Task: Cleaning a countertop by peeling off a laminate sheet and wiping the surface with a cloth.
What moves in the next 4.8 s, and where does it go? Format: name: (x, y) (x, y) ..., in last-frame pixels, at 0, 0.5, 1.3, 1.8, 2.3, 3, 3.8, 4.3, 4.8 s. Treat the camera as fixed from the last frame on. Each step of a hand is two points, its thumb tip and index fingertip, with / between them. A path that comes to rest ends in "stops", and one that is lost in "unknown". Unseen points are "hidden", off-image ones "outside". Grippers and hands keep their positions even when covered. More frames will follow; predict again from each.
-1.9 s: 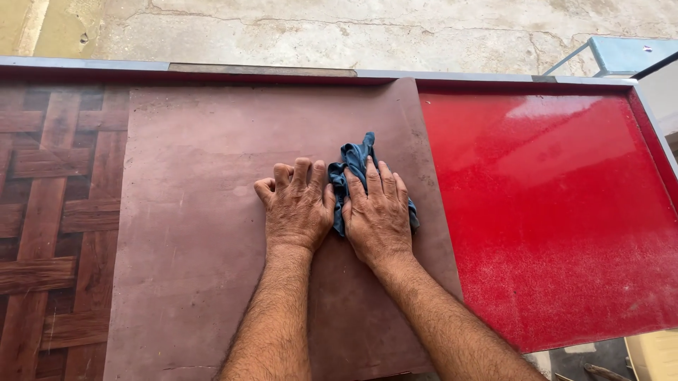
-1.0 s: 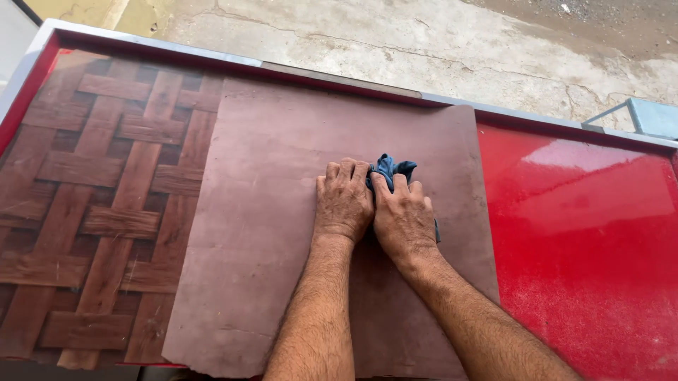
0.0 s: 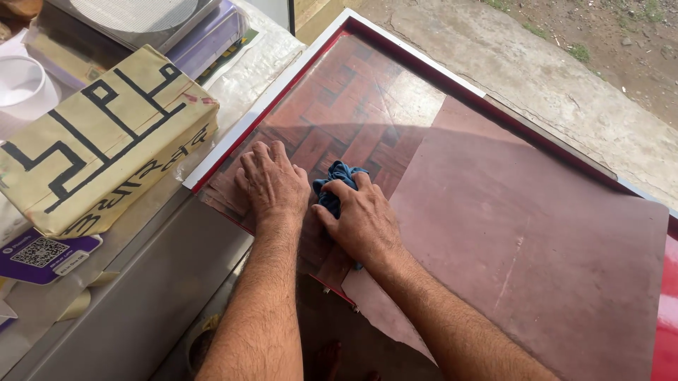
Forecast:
blue cloth: (337, 185) (302, 174) (320, 178) (374, 190) (379, 188) (417, 199) (498, 151) outside outside
brown woven-pattern laminate sheet: (434, 217) (434, 217) (436, 212) (432, 208) (438, 208) (409, 203) (435, 216) (472, 234) (580, 290)
left hand: (294, 166)/(277, 149) (265, 170)/(244, 154) (262, 161)/(233, 156) (255, 152)/(247, 147) (292, 151)/(275, 128) (389, 197)/(362, 176) (456, 176)/(457, 185) (652, 217)/(651, 244) outside
right hand: (316, 212)/(327, 189) (286, 213)/(290, 175) (308, 221)/(310, 182) (353, 234)/(365, 184) (368, 228)/(367, 189) (404, 217)/(413, 186) (466, 189)/(486, 149) (630, 268)/outside outside

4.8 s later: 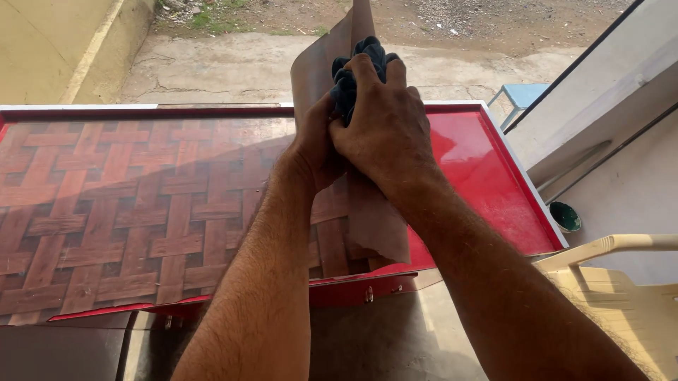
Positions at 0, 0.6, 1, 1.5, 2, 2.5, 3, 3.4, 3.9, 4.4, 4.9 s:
blue cloth: (356, 76) (468, 67) (478, 69) (479, 105) (446, 115) (333, 155) (200, 188) (97, 230) (60, 262) (65, 259) (96, 258)
brown woven-pattern laminate sheet: (249, 201) (297, 201) (317, 183) (327, 183) (312, 198) (269, 200) (269, 200) (269, 200) (269, 200) (261, 183) (266, 187)
left hand: (342, 87)/(375, 101) (445, 78)/(466, 90) (452, 84)/(470, 98) (458, 114)/(465, 123) (419, 129)/(422, 132) (312, 166)/(317, 164) (190, 199)/(192, 195) (90, 248)/(70, 255) (56, 284)/outside (41, 286)/(1, 307) (33, 273)/(20, 276)
right hand: (335, 122)/(355, 62) (443, 118)/(467, 58) (453, 119)/(476, 65) (470, 142)/(476, 105) (437, 143)/(443, 116) (325, 177)/(330, 149) (200, 213)/(198, 183) (103, 257)/(91, 223) (60, 284)/(50, 254) (68, 273)/(53, 247) (64, 237)/(56, 219)

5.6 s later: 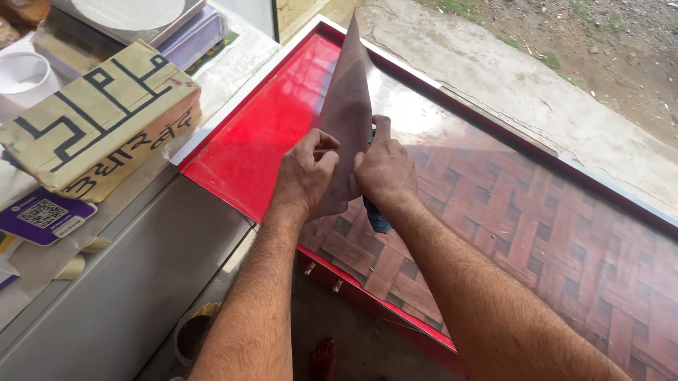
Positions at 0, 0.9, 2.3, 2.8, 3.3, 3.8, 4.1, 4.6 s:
blue cloth: (373, 201) hidden (630, 240) (567, 209) (546, 195) (531, 175) (639, 219) (604, 192)
brown woven-pattern laminate sheet: (477, 228) (550, 279) (615, 300) (627, 318) (612, 304) (600, 301) stops
left hand: (332, 158)/(339, 153) (502, 223)/(475, 197) (557, 224)/(521, 217) (537, 228)/(529, 213) (525, 224)/(526, 195) (529, 194)/(520, 175) (536, 184)/(514, 169) (552, 171)/(508, 162)
right hand: (362, 156)/(379, 120) (600, 275)/(617, 243) (624, 232)/(652, 230) (578, 220)/(580, 208) (539, 224)/(544, 195) (520, 201)/(529, 180) (587, 232)/(615, 210) (565, 205)/(596, 183)

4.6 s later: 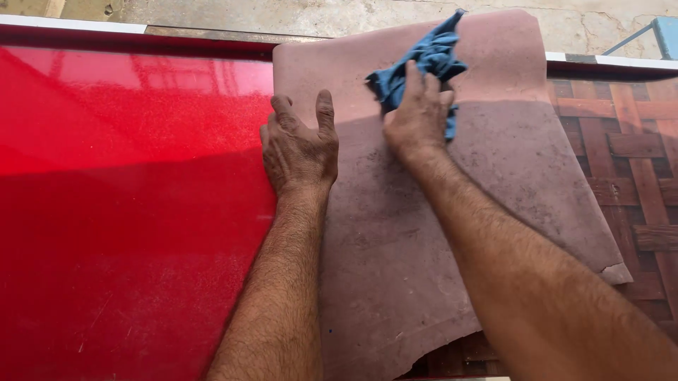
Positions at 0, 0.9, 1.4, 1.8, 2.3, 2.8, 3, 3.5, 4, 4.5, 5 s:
blue cloth: (424, 72) (411, 112) (404, 145) (557, 157) (570, 165) (471, 122) (449, 111) (486, 53) (539, 80) (506, 164) (477, 183)
left hand: (324, 96)/(283, 105) (347, 99)/(297, 103) (366, 112)/(316, 105) (373, 143)/(330, 111) (404, 164)/(411, 123) (403, 143)/(402, 108) (413, 141)/(392, 90) (444, 159)/(385, 86) (442, 162)/(383, 90) (423, 158)/(404, 111) (431, 154)/(414, 141)
right hand: (393, 111)/(412, 65) (392, 141)/(400, 125) (385, 179)/(389, 174) (519, 192)/(540, 172) (550, 192)/(576, 172) (463, 163)/(470, 128) (482, 127)/(477, 100) (492, 83)/(524, 44) (510, 135)/(534, 97) (475, 210)/(490, 171) (464, 234)/(469, 196)

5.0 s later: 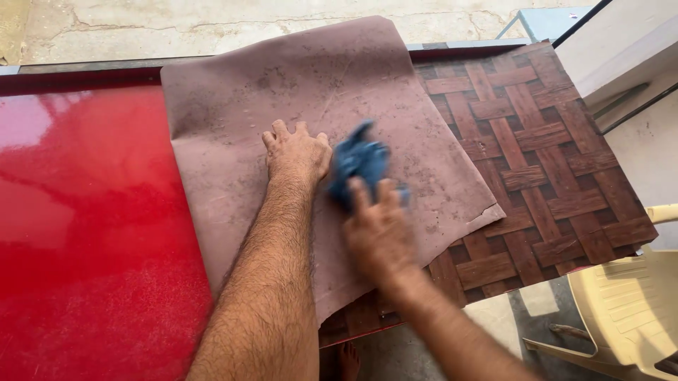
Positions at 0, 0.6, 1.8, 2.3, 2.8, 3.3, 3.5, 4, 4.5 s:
blue cloth: (362, 167) (334, 148) (318, 86) (336, 64) (221, 115) (235, 123) (245, 151) (261, 178) (227, 171)
left hand: (321, 149)/(309, 141) (313, 160)/(299, 135) (261, 101)/(218, 87) (265, 103)/(227, 88) (265, 102)/(223, 96) (248, 128)/(207, 120) (252, 159)/(224, 149) (235, 186)/(215, 168) (195, 175)/(195, 168)
right hand: (361, 214)/(359, 180) (337, 197)/(335, 160) (330, 101)/(323, 78) (330, 101)/(326, 68) (282, 124)/(248, 115) (269, 164)/(254, 138) (262, 210)/(252, 180) (273, 218)/(260, 183) (239, 228)/(218, 187)

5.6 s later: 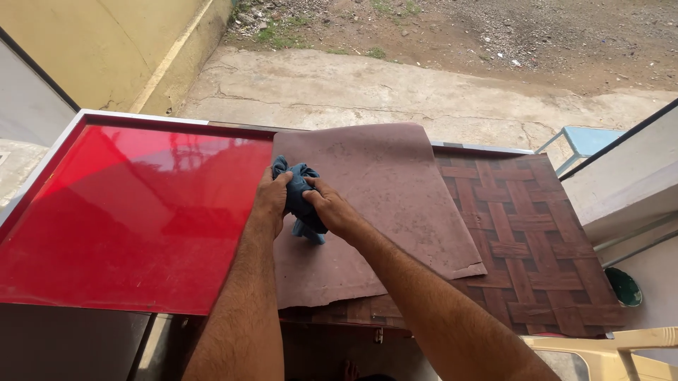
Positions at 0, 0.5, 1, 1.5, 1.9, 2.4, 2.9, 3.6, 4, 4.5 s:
blue cloth: (300, 196) (238, 191) (166, 161) (179, 177) (177, 190) (204, 168) stops
brown woven-pattern laminate sheet: (424, 222) (424, 222) (424, 222) (424, 222) (424, 222) (424, 222) (419, 213) (432, 212) (435, 213) (453, 211)
left hand: (287, 172)/(283, 164) (246, 167)/(242, 164) (200, 132)/(197, 130) (231, 176)/(205, 160) (267, 189)/(262, 185) (294, 194)/(282, 191) (311, 199)/(292, 187) (326, 203)/(314, 178) (344, 207)/(333, 181) (369, 211)/(357, 191)
right hand: (308, 194)/(306, 181) (258, 190)/(264, 184) (214, 149)/(220, 141) (243, 193)/(244, 166) (264, 200)/(269, 190) (298, 207)/(300, 196) (303, 210)/(311, 203) (319, 214)/(332, 192) (334, 226)/(349, 190) (363, 224)/(371, 193)

